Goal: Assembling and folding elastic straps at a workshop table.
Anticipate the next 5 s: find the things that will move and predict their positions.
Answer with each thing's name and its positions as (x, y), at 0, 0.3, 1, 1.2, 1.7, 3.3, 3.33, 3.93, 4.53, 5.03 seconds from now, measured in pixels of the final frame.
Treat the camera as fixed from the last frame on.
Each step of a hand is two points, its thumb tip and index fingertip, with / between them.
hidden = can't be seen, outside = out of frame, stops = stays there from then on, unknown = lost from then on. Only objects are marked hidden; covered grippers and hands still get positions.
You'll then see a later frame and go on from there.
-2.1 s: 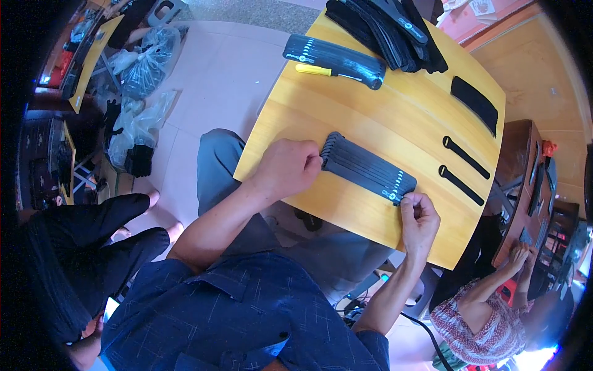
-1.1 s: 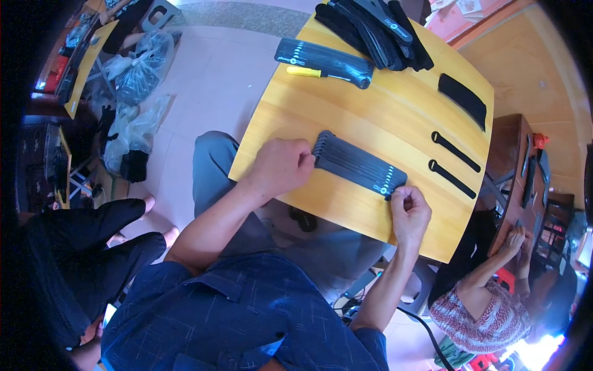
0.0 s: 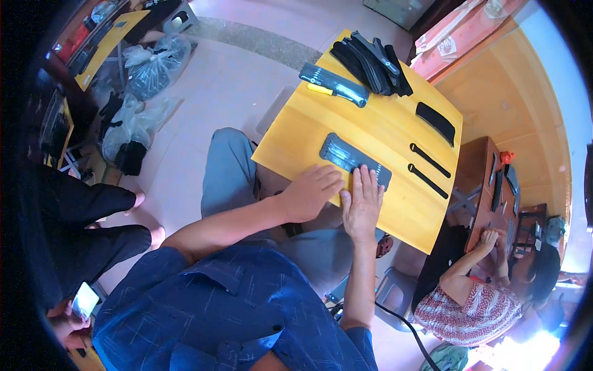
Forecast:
black hook-and-loop strap: (428, 181) (428, 181) (428, 181) (428, 181) (428, 181) (428, 181) (430, 182) (389, 229) (350, 213) (349, 185)
left hand: (327, 197)/(339, 182) (333, 194)/(350, 173) (332, 191)/(341, 163) (331, 190)/(339, 162) (336, 195)/(347, 166) (314, 190)/(327, 158) (314, 190)/(327, 158) (318, 193)/(329, 167) (329, 194)/(328, 195) (313, 165)/(312, 168)
right hand: (347, 190)/(359, 170) (346, 192)/(359, 171) (338, 194)/(354, 172) (339, 196)/(357, 172) (351, 196)/(380, 175) (408, 178)/(425, 169) (406, 181)/(422, 172) (372, 226)/(382, 217) (350, 216)/(353, 210) (379, 203)/(378, 202)

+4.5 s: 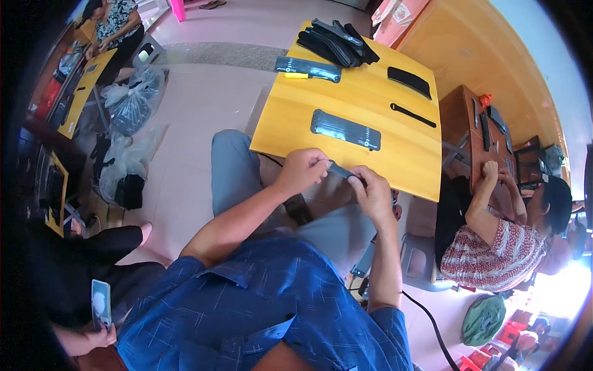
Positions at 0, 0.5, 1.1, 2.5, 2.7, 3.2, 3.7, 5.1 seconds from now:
black hook-and-loop strap: (352, 177) (345, 152) (344, 142) stops
left hand: (328, 164)/(328, 166) (307, 143)/(307, 147) (308, 136)/(304, 139) stops
right hand: (353, 180)/(354, 175) (377, 164)/(376, 163) (378, 156)/(377, 155) (378, 156)/(377, 156) (378, 158)/(378, 157) (377, 158)/(377, 158) (376, 157)/(375, 156) (376, 152)/(377, 154)

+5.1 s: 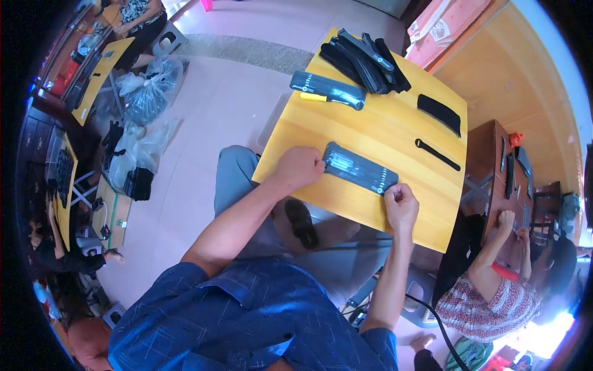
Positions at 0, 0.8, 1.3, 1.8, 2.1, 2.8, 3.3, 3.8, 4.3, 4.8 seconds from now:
black hook-and-loop strap: (438, 155) (438, 155) (438, 155) (438, 155) (438, 155) (438, 155) (438, 155) (435, 199) (414, 238) (361, 225)
left hand: (321, 163)/(315, 165) (350, 212)/(364, 187) (331, 204)/(334, 165) (323, 200)/(323, 162) (320, 200)/(322, 164) (317, 199)/(317, 161) (318, 200)/(318, 163) (317, 206)/(319, 169) (326, 222)/(334, 191) (334, 224)/(332, 218)
right hand: (390, 190)/(391, 192) (357, 200)/(370, 178) (352, 204)/(370, 180) (347, 202)/(370, 180) (347, 202)/(368, 178) (347, 153)/(375, 137) (414, 168)/(435, 158) (413, 203)/(428, 191) (411, 240)/(413, 233) (367, 223)/(366, 217)

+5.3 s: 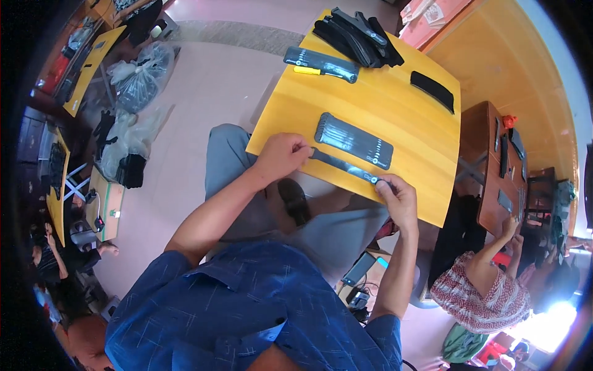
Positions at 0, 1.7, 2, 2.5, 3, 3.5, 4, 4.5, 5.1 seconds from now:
black hook-and-loop strap: (347, 167) (348, 154) (348, 153) (349, 153) (349, 153) (348, 155) (349, 154) hidden hidden
left hand: (309, 151)/(307, 155) (312, 145)/(304, 149) (312, 145)/(304, 149) (312, 144)/(305, 148) (312, 144)/(304, 150) (313, 141)/(305, 145) (315, 137)/(307, 139) (315, 135)/(311, 131) (354, 127)/(357, 109)
right hand: (378, 184)/(377, 181) (385, 174)/(382, 177) (384, 174)/(382, 177) (384, 174)/(381, 177) (383, 174)/(381, 177) (382, 171)/(380, 175) (383, 165)/(384, 170) (388, 159)/(406, 146) (353, 127)/(365, 113)

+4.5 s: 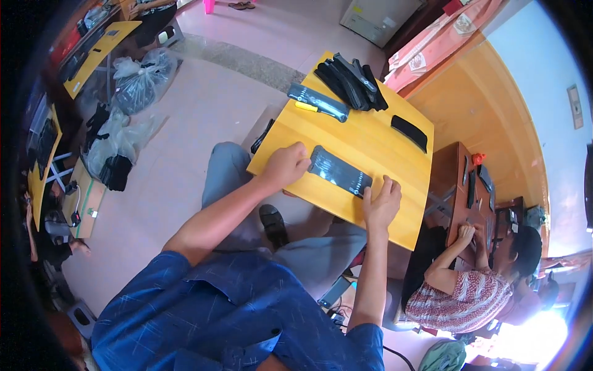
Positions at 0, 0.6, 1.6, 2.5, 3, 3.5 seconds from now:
sheet of overlapping black straps: (339, 173) (339, 173) (339, 173) (339, 173) (338, 170) (362, 178)
left hand: (306, 164)/(302, 160) (338, 160)/(342, 144) (339, 207)/(344, 174) (314, 190)/(313, 161) (315, 166)/(301, 160) (353, 169)/(338, 170)
right hand: (365, 189)/(382, 178) (337, 160)/(348, 148) (343, 190)/(363, 174) (343, 206)/(363, 188) unknown

